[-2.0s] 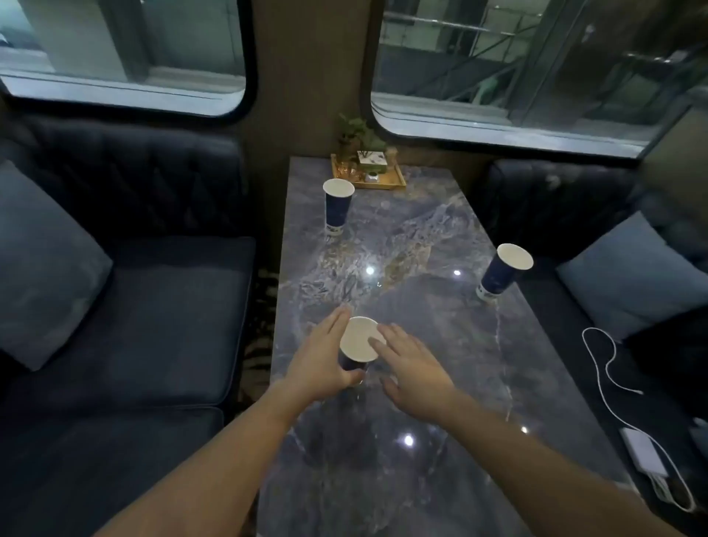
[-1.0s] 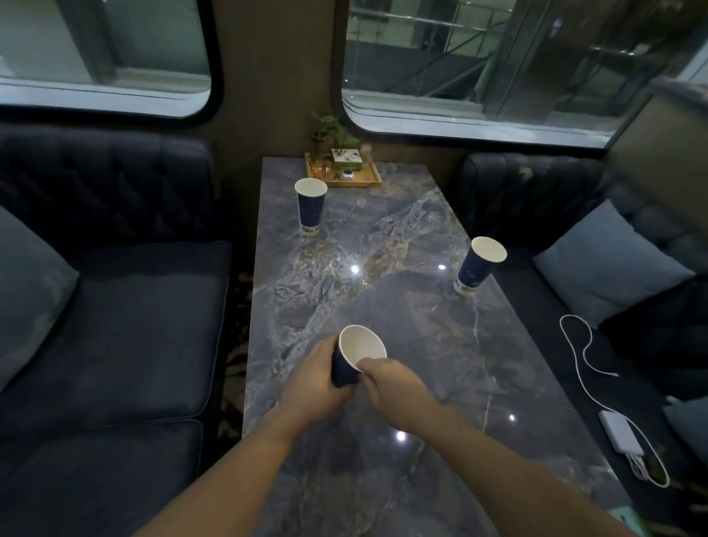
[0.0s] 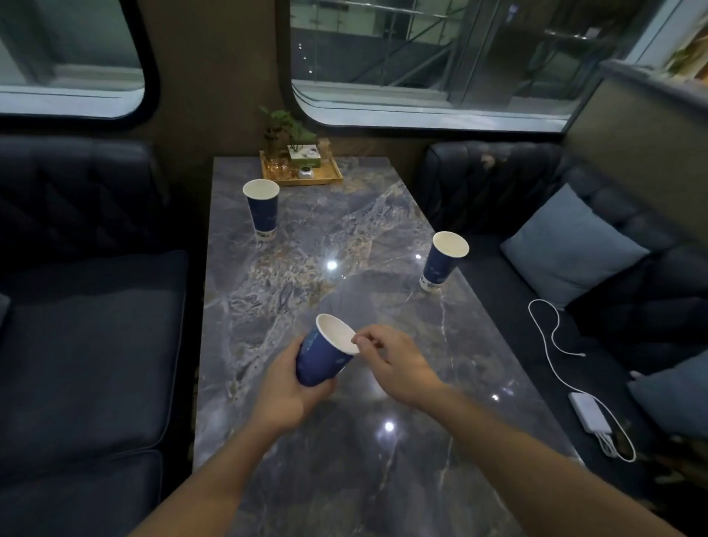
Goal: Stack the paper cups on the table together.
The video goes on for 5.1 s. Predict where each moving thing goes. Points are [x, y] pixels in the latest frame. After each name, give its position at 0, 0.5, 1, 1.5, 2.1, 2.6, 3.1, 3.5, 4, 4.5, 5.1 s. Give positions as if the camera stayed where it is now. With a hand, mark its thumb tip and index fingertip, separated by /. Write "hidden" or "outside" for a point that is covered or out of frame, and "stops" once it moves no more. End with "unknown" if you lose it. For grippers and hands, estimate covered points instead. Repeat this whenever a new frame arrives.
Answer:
blue paper cup: [324, 352] [336, 331] [329, 331] [323, 339] [321, 354] [315, 380] [301, 421] [285, 445] [283, 475] [287, 479] [283, 471]
blue paper cup: [442, 260] [442, 260] [440, 256] [438, 260] [427, 281] [411, 281] [386, 314] [361, 340] [351, 370] [341, 388] [329, 396]
left hand: [335, 385]/[325, 345] [346, 361]/[334, 326] [344, 354]/[328, 326] [340, 361]/[317, 326] [339, 373]/[313, 354] [335, 405]/[307, 380] [321, 453]/[294, 420] [306, 483]/[284, 436] [303, 498]/[306, 457] [307, 502]/[312, 455] [305, 502]/[306, 448]
right hand: [361, 339]/[355, 345] [422, 290]/[418, 278] [442, 265]/[443, 246] [440, 271]/[437, 269] [439, 278]/[437, 279] [438, 277]/[441, 283] [425, 301]/[417, 304] [397, 327]/[388, 324] [351, 360]/[345, 361] [313, 378]/[339, 409] [292, 392]/[301, 426]

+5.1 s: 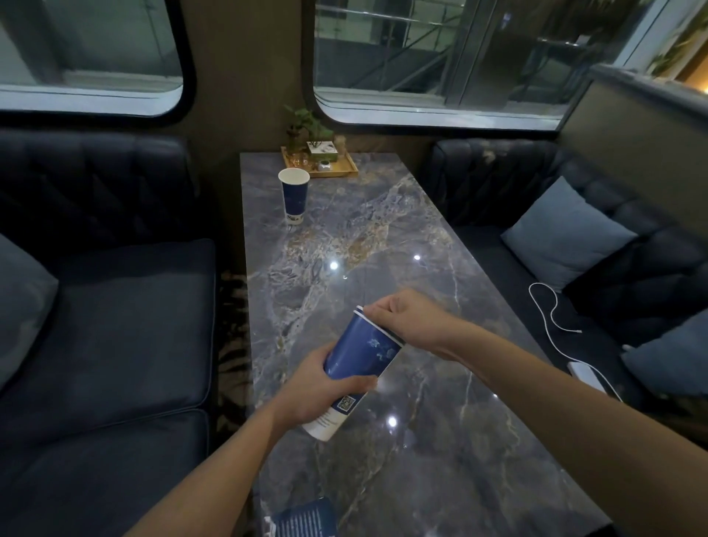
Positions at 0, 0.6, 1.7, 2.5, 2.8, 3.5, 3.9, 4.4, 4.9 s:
blue paper cup: [353, 369] [315, 331] [260, 266] [253, 269] [255, 269] [271, 295] [278, 324] [293, 346] [330, 356]
blue paper cup: [378, 324] [325, 299] [269, 245] [259, 249] [264, 248] [282, 268] [292, 293] [308, 317] [350, 326]
blue paper cup: [294, 194] [294, 194] [294, 194] [299, 195] [299, 195] [321, 198] [343, 221] [347, 263] [357, 309]
left hand: [374, 385]/[366, 357] [334, 355]/[310, 323] [280, 283]/[259, 263] [272, 284]/[248, 258] [275, 286]/[253, 263] [297, 320]/[270, 295] [305, 351]/[275, 321] [318, 377]/[290, 341] [355, 392]/[326, 344]
right hand: [361, 305]/[368, 331] [333, 311]/[332, 319] [300, 203]/[298, 209] [302, 197]/[299, 197] [306, 197]/[300, 197] [341, 186]/[344, 190] [372, 200]/[370, 197] [376, 230]/[369, 226] [361, 295]/[353, 304]

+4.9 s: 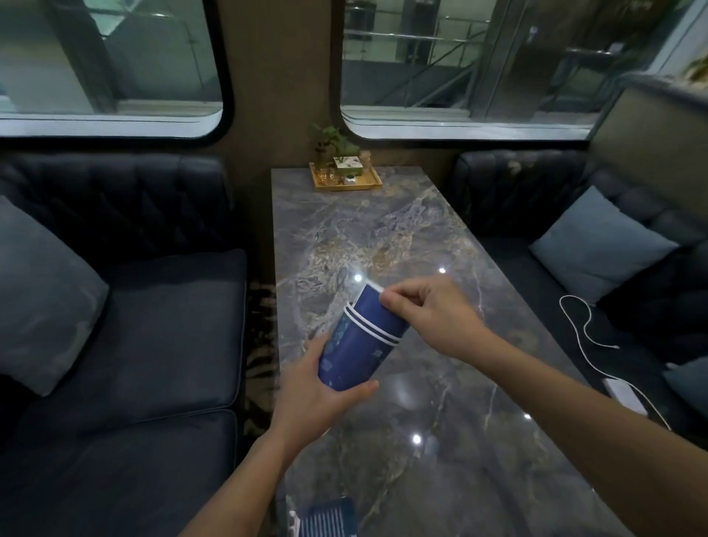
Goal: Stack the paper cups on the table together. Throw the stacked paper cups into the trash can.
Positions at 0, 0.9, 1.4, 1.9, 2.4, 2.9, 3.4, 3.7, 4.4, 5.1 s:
blue paper cup: [354, 353] [383, 391] [399, 405] [508, 466] outside hidden outside outside outside outside
blue paper cup: [373, 326] [405, 355] [435, 376] [583, 489] outside hidden hidden outside outside outside
blue paper cup: [379, 310] [409, 351] [440, 374] [592, 490] outside hidden hidden outside outside outside
left hand: [377, 388]/[350, 342] [403, 429]/[389, 380] [415, 441]/[389, 384] [453, 466]/[431, 424] outside outside outside outside outside outside
right hand: [384, 294]/[376, 303] [395, 353]/[401, 372] [427, 379]/[422, 372] [568, 489]/[551, 471] outside unknown

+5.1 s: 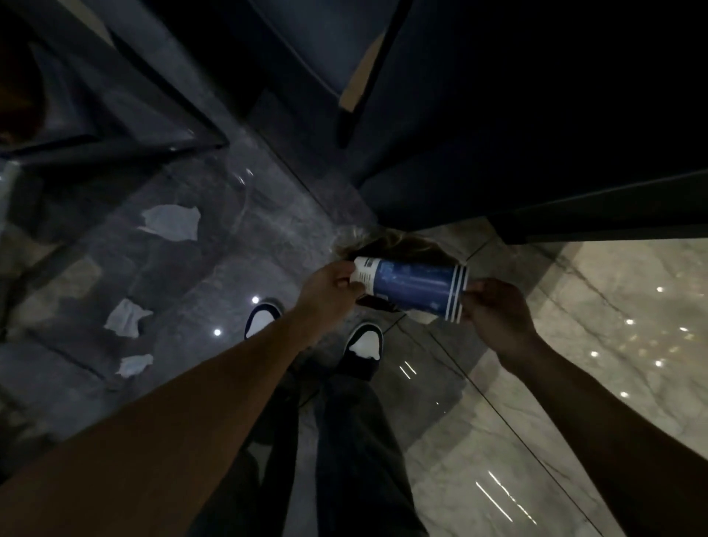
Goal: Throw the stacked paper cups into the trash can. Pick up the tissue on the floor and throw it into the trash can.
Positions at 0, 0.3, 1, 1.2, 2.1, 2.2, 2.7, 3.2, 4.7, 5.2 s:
blue paper cup: [406, 285] [400, 270] [371, 266] [370, 268] [328, 288] [322, 292] hidden hidden hidden hidden
blue paper cup: [455, 292] [443, 275] [378, 266] [384, 265] [336, 285] [329, 289] hidden hidden hidden hidden
blue paper cup: [462, 293] [450, 276] [384, 264] [389, 262] [340, 284] [332, 288] hidden hidden hidden hidden
small white tissue: [134, 365] [134, 365] [134, 365] [134, 365] [134, 365] [134, 365] [134, 365] [134, 365] [41, 287] [62, 290]
crumpled white tissue: [127, 318] [127, 318] [127, 318] [127, 318] [127, 318] [127, 318] [127, 318] [127, 318] [73, 244] [93, 226]
left hand: [358, 285]/[357, 270] [358, 289]/[360, 273] [334, 331]/[341, 293] [328, 339]/[339, 296] [191, 351]/[204, 352] [167, 368]/[178, 366] [61, 452]/[64, 452] [123, 391]/[121, 383] [24, 279]/[36, 289] [39, 274]/[59, 285]
right hand: [462, 295]/[456, 292] [451, 274]/[446, 275] [388, 265]/[388, 270] [394, 271]/[392, 274] [287, 279]/[296, 298] [252, 288]/[262, 300] [118, 352]/[119, 352] [138, 337]/[126, 335] [75, 247]/[80, 244] [97, 225]/[93, 224]

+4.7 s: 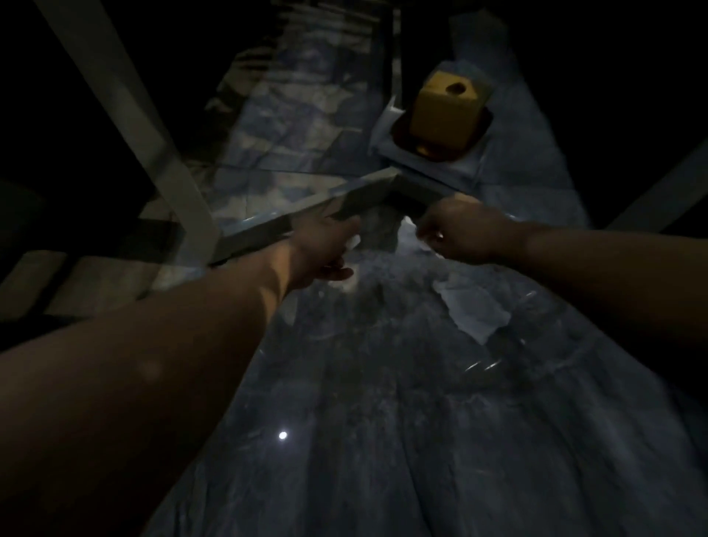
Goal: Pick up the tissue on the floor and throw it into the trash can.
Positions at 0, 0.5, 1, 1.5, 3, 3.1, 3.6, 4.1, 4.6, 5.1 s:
small white tissue: [353, 241] [361, 261] [369, 281] [367, 293] hidden hidden [350, 288] [362, 273] [383, 306] outside
crumpled white tissue: [412, 236] [444, 238] [410, 240] [375, 269] hidden hidden [351, 280] [365, 262] [386, 293] outside
large white tissue: [472, 307] [472, 307] [472, 307] [472, 307] [472, 307] [468, 310] [476, 318] [488, 287] [476, 298] outside
left hand: [359, 221]/[358, 236] [368, 229]/[373, 253] [362, 219]/[397, 269] [385, 226]/[409, 257] [349, 225]/[360, 247] [347, 237]/[357, 249] [349, 243]/[364, 261] [366, 261]/[384, 256] [393, 285]/[400, 288] outside
right hand: [424, 237]/[422, 240] [463, 238]/[452, 236] [418, 237]/[413, 227] [381, 269]/[387, 273] [476, 316]/[454, 287] [474, 324]/[451, 292] [475, 328]/[463, 306] [491, 289]/[483, 280] [479, 295]/[481, 295] outside

